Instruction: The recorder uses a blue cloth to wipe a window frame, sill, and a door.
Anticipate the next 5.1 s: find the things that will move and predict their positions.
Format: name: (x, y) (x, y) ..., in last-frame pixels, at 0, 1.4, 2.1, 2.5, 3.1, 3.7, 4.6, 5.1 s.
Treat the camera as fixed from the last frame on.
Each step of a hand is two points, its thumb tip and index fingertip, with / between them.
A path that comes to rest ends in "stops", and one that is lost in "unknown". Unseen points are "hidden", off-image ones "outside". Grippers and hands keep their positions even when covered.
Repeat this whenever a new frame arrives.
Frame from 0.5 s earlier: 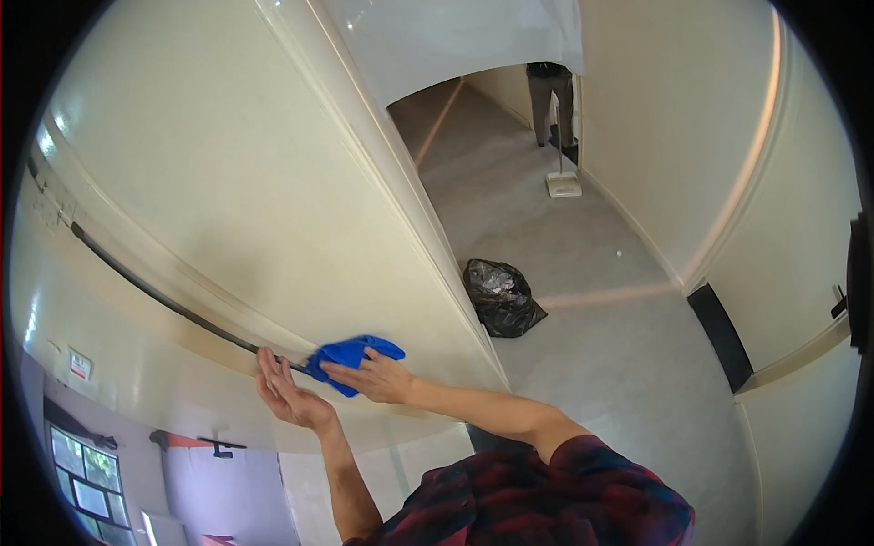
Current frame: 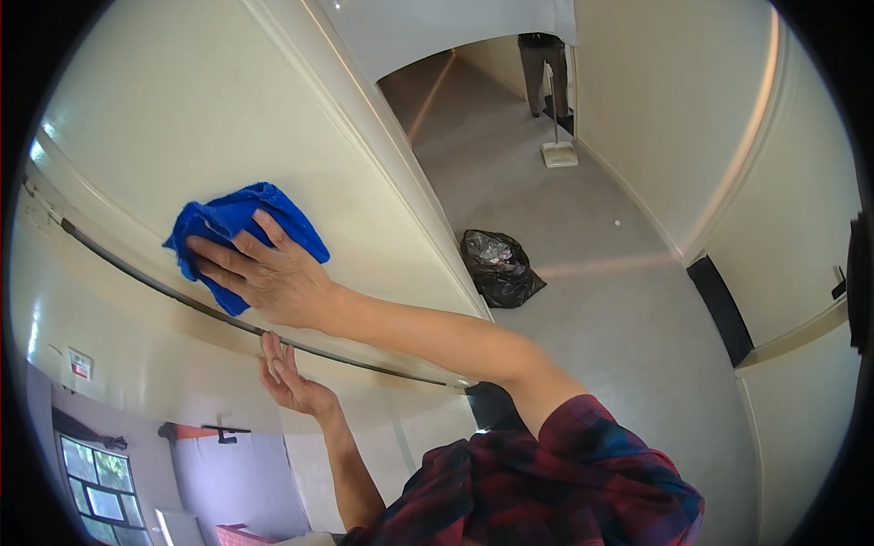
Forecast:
blue cloth: (243, 243) (389, 460) (274, 504) (240, 533) (209, 514) (180, 497) (157, 484) (161, 507)
left hand: (271, 363)/(262, 351) (317, 464)/(322, 464) (279, 532)/(285, 532) (243, 529)/(247, 530) (208, 531)/(210, 518) (177, 499)/(180, 498) (153, 492)/(153, 492) (163, 526)/(165, 528)
right hand: (240, 281)/(210, 264) (376, 437)/(374, 447) (258, 487)/(264, 498) (230, 532)/(241, 539) (199, 506)/(206, 513) (181, 484)/(185, 486) (151, 477)/(154, 481) (155, 500)/(159, 504)

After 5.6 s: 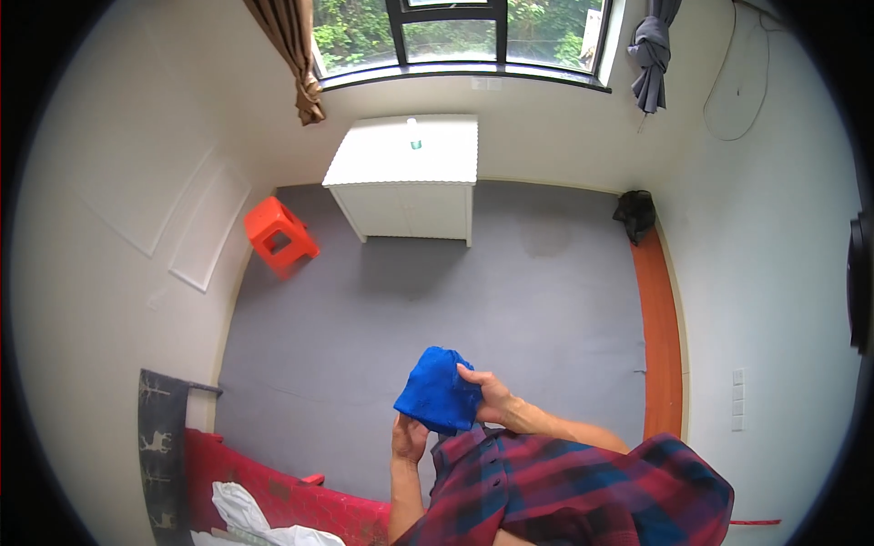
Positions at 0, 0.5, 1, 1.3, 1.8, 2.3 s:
blue cloth: (438, 390) (481, 235) (483, 138) (464, 106) (418, 68) (430, 73)
left hand: (401, 407)/(420, 392) (456, 229)/(475, 232) (468, 131)/(478, 133) (451, 102)/(457, 103) (418, 64)/(413, 67) (446, 75)/(437, 68)
right hand: (462, 363)/(441, 370) (503, 221)/(487, 225) (548, 163)/(543, 169) (554, 114)/(551, 118) (517, 78)/(516, 81) (503, 75)/(501, 72)

